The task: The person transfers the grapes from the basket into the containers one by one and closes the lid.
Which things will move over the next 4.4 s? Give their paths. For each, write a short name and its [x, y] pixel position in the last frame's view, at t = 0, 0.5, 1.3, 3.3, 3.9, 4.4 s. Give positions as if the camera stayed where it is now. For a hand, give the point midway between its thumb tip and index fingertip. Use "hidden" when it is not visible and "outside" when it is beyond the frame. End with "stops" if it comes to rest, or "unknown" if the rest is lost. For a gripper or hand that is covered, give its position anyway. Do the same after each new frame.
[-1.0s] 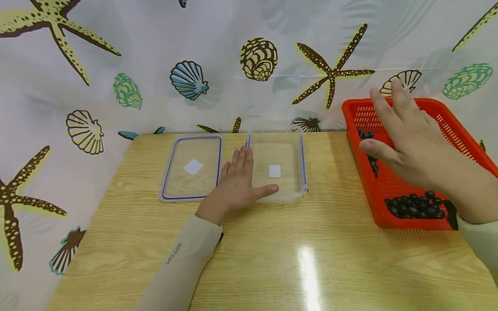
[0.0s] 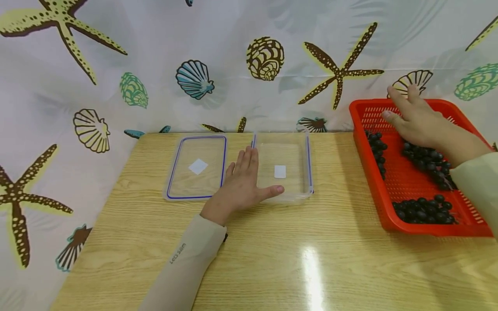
bunch of black grapes: [377, 152] [377, 152] [377, 152] hidden [377, 134] [371, 120]
right hand: [359, 105] [352, 117] [341, 137] unknown

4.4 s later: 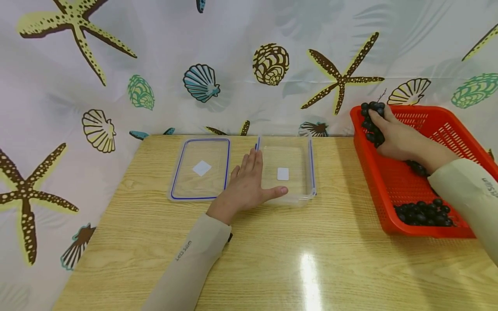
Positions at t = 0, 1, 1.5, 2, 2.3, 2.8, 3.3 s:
bunch of black grapes: [373, 124] [331, 115] [292, 119] [273, 152] [269, 160] stops
right hand: [348, 131] [310, 122] [276, 127] [256, 152] [250, 158] [249, 161] [261, 147]

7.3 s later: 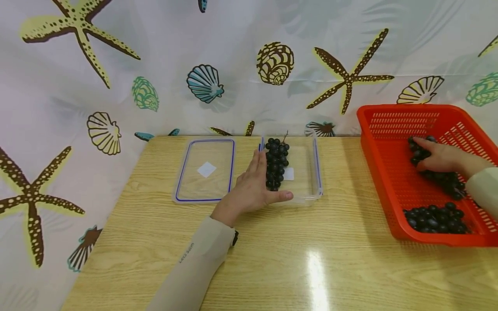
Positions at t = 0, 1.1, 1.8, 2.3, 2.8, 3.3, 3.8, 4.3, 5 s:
large bunch of black grapes: [435, 166] [432, 166] [425, 153] [408, 136] [391, 124] [356, 121] [324, 121] [302, 148] [297, 158]
right hand: [385, 153] [382, 159] [385, 148] [364, 130] [350, 117] [322, 113] [294, 112] [275, 135] [270, 148]

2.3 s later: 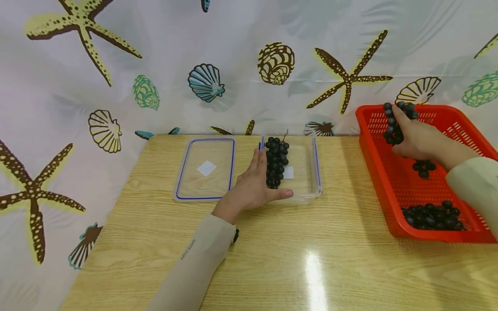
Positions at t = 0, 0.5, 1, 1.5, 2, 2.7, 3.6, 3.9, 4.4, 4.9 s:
large bunch of black grapes: [405, 136] [389, 123] [355, 121] [324, 120] [302, 147] [297, 157] [297, 161] stops
right hand: [363, 129] [349, 117] [322, 113] [294, 111] [275, 135] [270, 147] [271, 155] [270, 152] [272, 142] [286, 117]

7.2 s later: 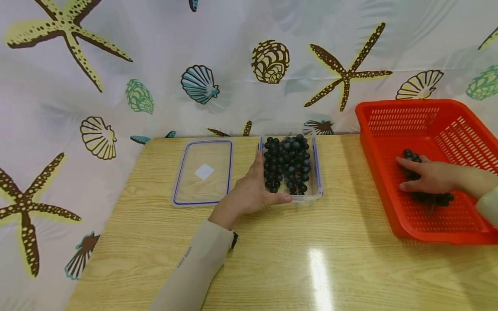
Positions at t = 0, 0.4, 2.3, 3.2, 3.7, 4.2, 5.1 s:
bunch of black grapes: hidden [421, 177] hidden [407, 126] [357, 119] [300, 136] [298, 165]

